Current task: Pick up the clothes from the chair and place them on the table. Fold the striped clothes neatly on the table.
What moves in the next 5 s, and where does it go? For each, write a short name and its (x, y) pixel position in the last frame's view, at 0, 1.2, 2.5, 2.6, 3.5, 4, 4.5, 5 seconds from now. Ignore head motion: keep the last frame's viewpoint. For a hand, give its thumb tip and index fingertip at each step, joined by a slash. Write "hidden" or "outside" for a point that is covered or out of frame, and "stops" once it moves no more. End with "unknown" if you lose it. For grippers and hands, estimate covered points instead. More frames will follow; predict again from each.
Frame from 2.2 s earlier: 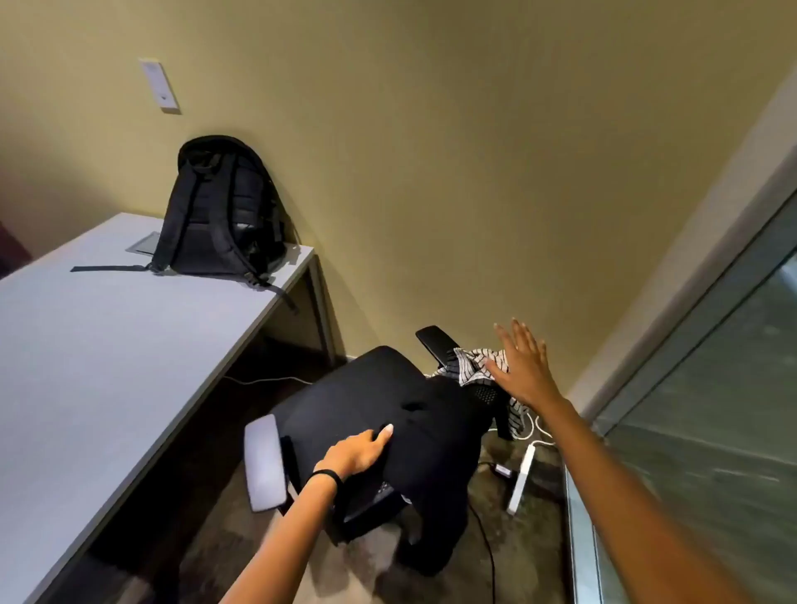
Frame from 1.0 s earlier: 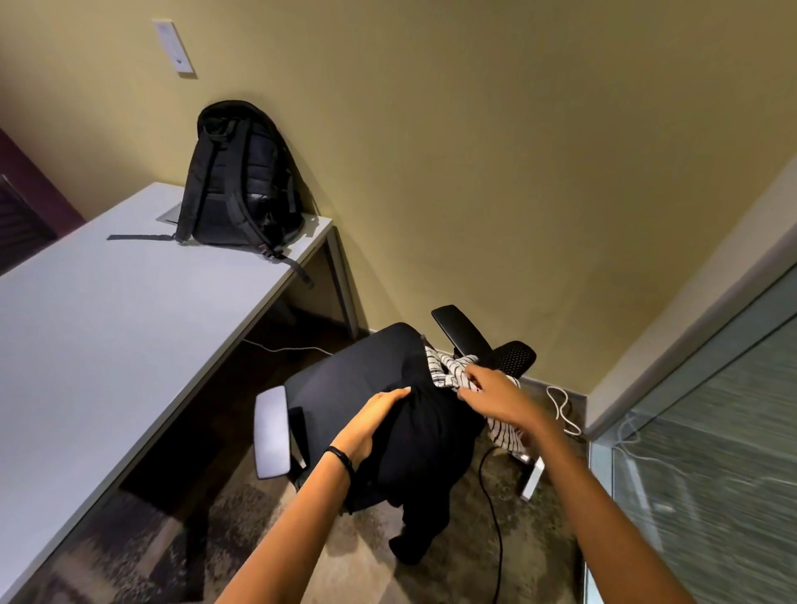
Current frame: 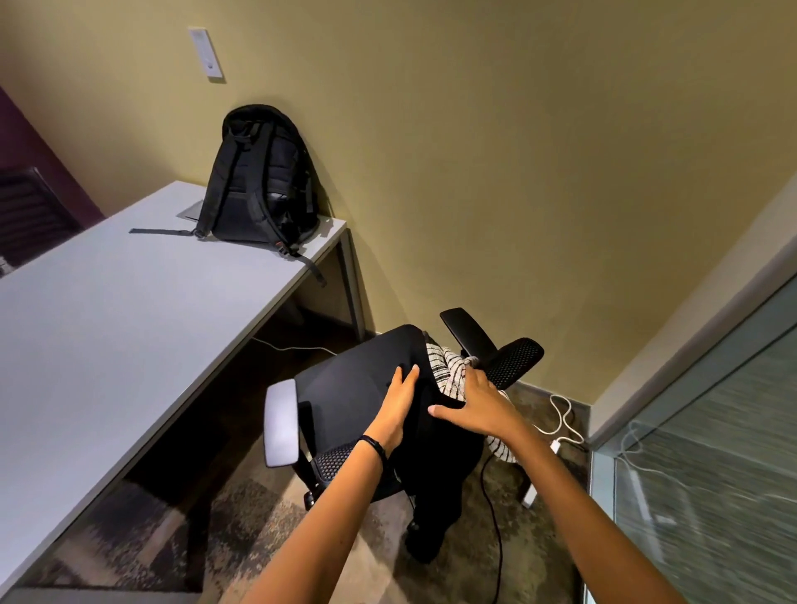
black garment: (438, 455) (333, 435) outside outside outside outside stops
black and white striped cloth: (457, 380) (310, 317) outside outside outside (30, 322) (30, 322) (24, 316)
left hand: (420, 360)/(403, 363) (274, 308)/(255, 295) outside outside outside outside (20, 358)/outside (32, 378)/(3, 339)
right hand: (426, 406)/(465, 360) (285, 345)/(288, 290) outside outside outside (27, 332)/(33, 320) (46, 319)/(47, 321) (40, 304)/(32, 301)

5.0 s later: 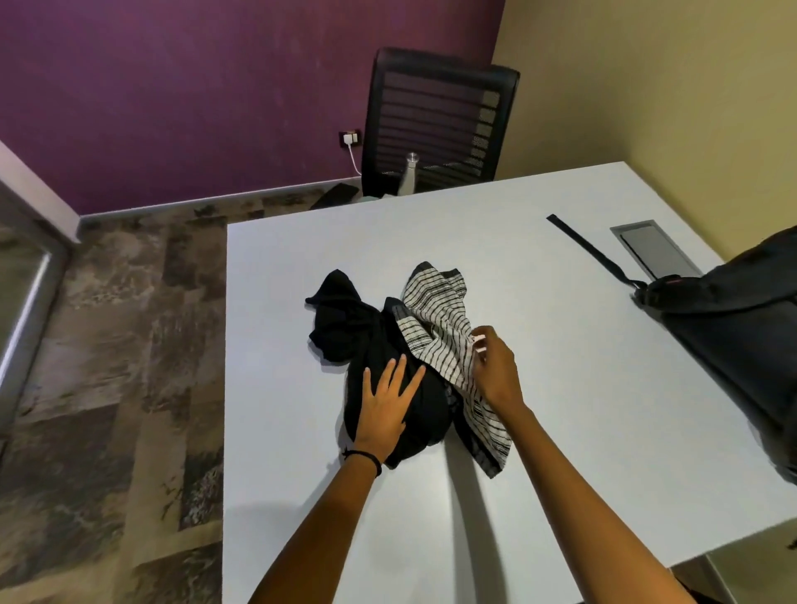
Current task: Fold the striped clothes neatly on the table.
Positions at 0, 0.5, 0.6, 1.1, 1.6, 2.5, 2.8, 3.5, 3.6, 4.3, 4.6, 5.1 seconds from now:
black garment: (380, 370) (374, 345) (331, 308) stops
black and white striped cloth: (451, 346) (439, 317) (441, 320) (487, 310) (546, 254) (682, 258) (793, 335) (627, 429) (601, 428) (539, 412) (513, 383) (510, 385)
left hand: (406, 418)/(417, 361) (410, 371)/(406, 325) (412, 334)/(398, 290) (448, 251)/(472, 232) (485, 152)/(517, 137) (515, 96)/(522, 89) (609, 189)/(597, 172) (470, 325)/(465, 327) (456, 339)/(449, 354) (404, 329)/(401, 341) (392, 295)/(387, 308) (427, 376)/(419, 347)
right hand: (478, 350)/(471, 334) (447, 334)/(445, 330) (450, 315)/(448, 311) (516, 241)/(512, 237) (602, 242)/(594, 235) outside outside (779, 251)/(783, 249) (707, 272)/(711, 270) (580, 300)/(572, 295) (561, 273)/(559, 268) (596, 326)/(591, 308)

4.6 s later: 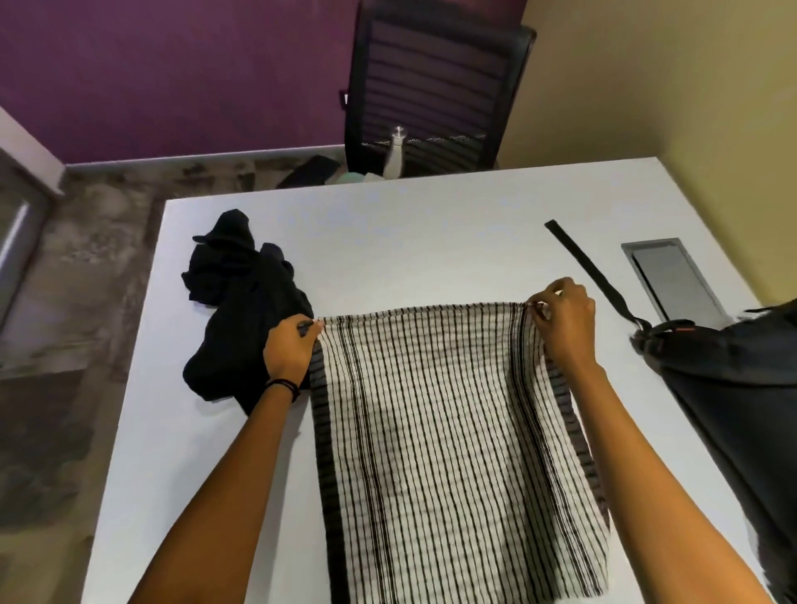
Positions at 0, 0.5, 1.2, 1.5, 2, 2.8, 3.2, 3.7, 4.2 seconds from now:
black and white striped cloth: (448, 448) (447, 446) (447, 459) (450, 483) (446, 487) (443, 491) (441, 484) (461, 484) (470, 528)
left hand: (321, 317)/(315, 330) (349, 422)/(345, 386) (343, 569)/(332, 590) outside/(322, 603) outside outside outside outside outside
right hand: (537, 310)/(534, 302) (570, 382)/(569, 358) (597, 573)/(597, 576) (610, 586)/(613, 590) (605, 571)/(613, 568) (597, 603)/(581, 584) (546, 595)/(562, 582) (656, 592)/(647, 583) outside

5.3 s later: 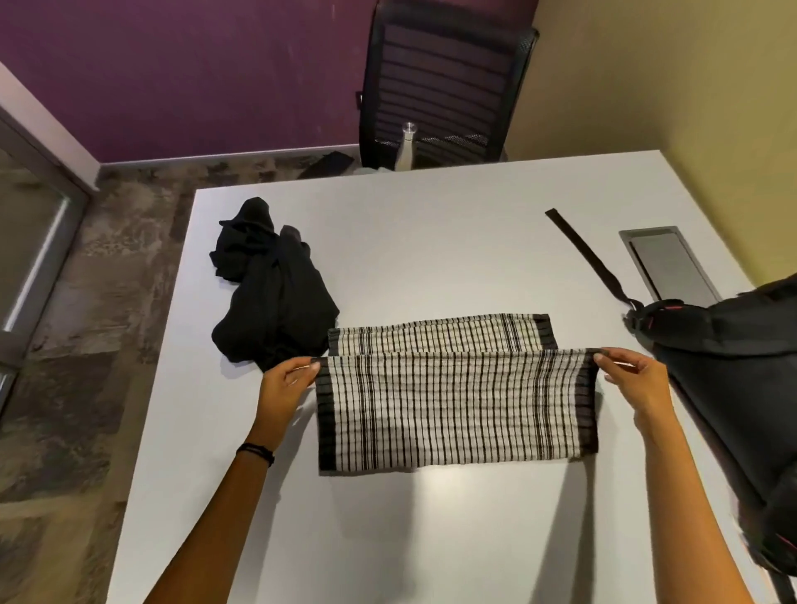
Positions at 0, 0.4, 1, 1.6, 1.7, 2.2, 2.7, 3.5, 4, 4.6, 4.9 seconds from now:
black and white striped cloth: (455, 399) (451, 381) (448, 377) (444, 374) (445, 374) (441, 374) (441, 374) (434, 394) (434, 400) (433, 416) (431, 416)
left hand: (316, 367)/(319, 362) (328, 331)/(330, 327) (335, 321)/(332, 324) (329, 323)/(327, 330) (329, 323)/(326, 329) (392, 356)/(384, 328) (396, 410)/(381, 378) (321, 440)/(309, 413) (312, 450)/(309, 429) (311, 470)/(310, 474) (309, 482)/(302, 489)
right hand: (594, 358)/(596, 348) (567, 322)/(566, 321) (551, 314)/(551, 316) (547, 306)/(549, 309) (545, 308)/(547, 309) (481, 344)/(485, 322) (463, 391)/(466, 364) (558, 434)/(576, 420) (550, 448)/(556, 449) (425, 394)/(417, 383) (354, 377)/(346, 358)

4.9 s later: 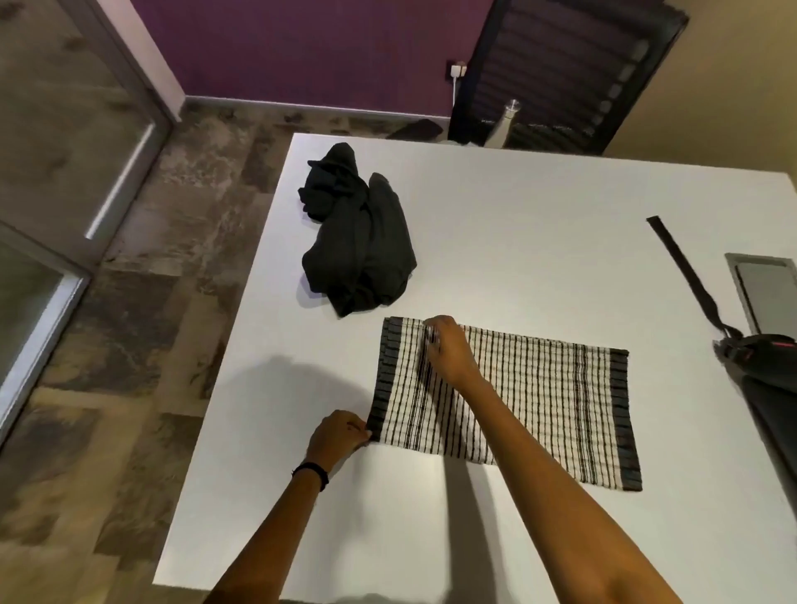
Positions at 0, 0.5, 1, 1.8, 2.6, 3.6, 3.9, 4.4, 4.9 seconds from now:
black and white striped cloth: (504, 399) (503, 397) (503, 391) (551, 395) (568, 403) (563, 412) (564, 410) stops
left hand: (372, 434)/(368, 438) (367, 431)/(366, 433) (359, 427)/(354, 426) (504, 415)/(499, 414) (605, 463)/(593, 463) (529, 341)/(521, 337) (518, 338)/(517, 330) (507, 413)/(523, 399) (497, 466)/(522, 453)
right hand: (432, 345)/(425, 325) (402, 330)/(383, 306) (405, 317)/(404, 312) (557, 330)/(556, 317) (614, 356)/(616, 346) (620, 361)/(619, 348) (629, 371)/(624, 352) (638, 469)/(630, 444) (616, 492)/(607, 469)

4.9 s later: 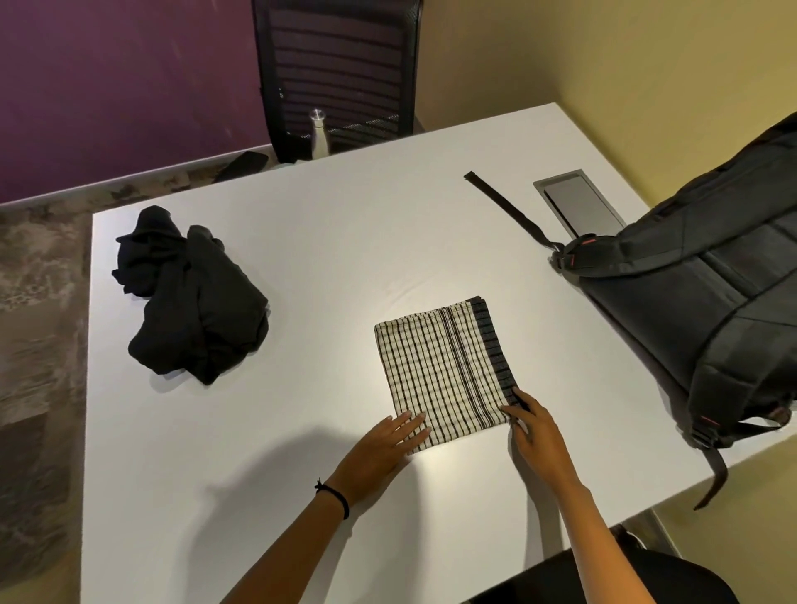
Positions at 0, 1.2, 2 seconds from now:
left hand: (409, 456)/(427, 431) (376, 469)/(400, 444) (389, 411)/(393, 412)

